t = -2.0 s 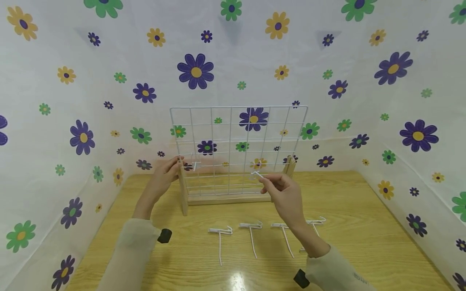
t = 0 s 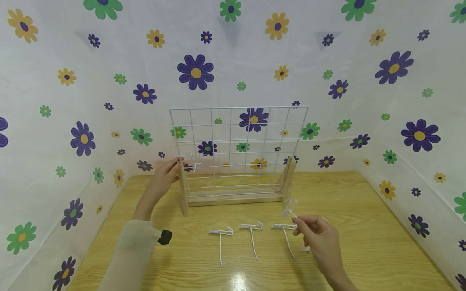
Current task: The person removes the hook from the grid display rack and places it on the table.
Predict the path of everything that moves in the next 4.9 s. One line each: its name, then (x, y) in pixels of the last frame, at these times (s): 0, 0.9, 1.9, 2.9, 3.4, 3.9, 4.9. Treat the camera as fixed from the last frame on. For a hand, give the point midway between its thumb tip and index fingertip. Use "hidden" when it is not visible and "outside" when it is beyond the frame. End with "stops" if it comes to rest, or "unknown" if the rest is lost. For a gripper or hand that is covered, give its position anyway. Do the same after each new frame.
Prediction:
short white wire hook: (289, 211) (282, 228) (274, 243) (274, 247) (274, 250) stops
right hand: (296, 218) (287, 234) (278, 245) (277, 254) (276, 261) (276, 263) (272, 252)

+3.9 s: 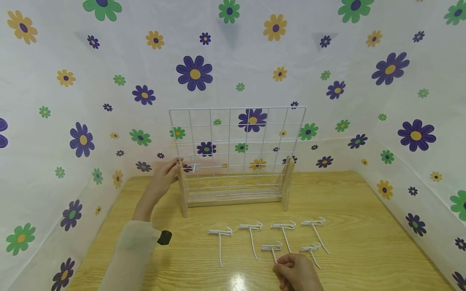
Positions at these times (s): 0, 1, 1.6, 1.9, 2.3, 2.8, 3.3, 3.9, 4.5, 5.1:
right hand: (275, 263) (271, 251) (262, 225) (256, 218) (247, 211) (234, 198) (225, 186) (209, 179) (196, 174) (194, 171)

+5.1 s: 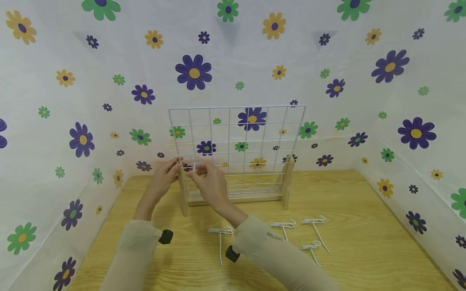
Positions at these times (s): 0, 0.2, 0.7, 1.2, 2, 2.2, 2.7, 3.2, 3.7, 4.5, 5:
short white wire hook: (194, 165) (194, 164) (195, 162) (204, 157) (223, 169) (228, 172) (238, 183) (244, 198) (248, 208) (245, 226) (241, 238)
right hand: (194, 170) (194, 169) (201, 164) (209, 161) (229, 172) (235, 176) (244, 188) (251, 203) (255, 213) (252, 232) (247, 241)

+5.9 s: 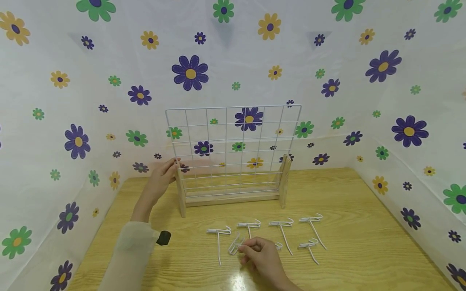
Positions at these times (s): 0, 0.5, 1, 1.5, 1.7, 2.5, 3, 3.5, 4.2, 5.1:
short white wire hook: (237, 244) (237, 247) (236, 251) (236, 253) stops
right hand: (242, 245) (243, 251) (243, 263) (242, 268) (242, 268) (242, 269) (241, 271) (242, 255) (259, 211) (270, 184)

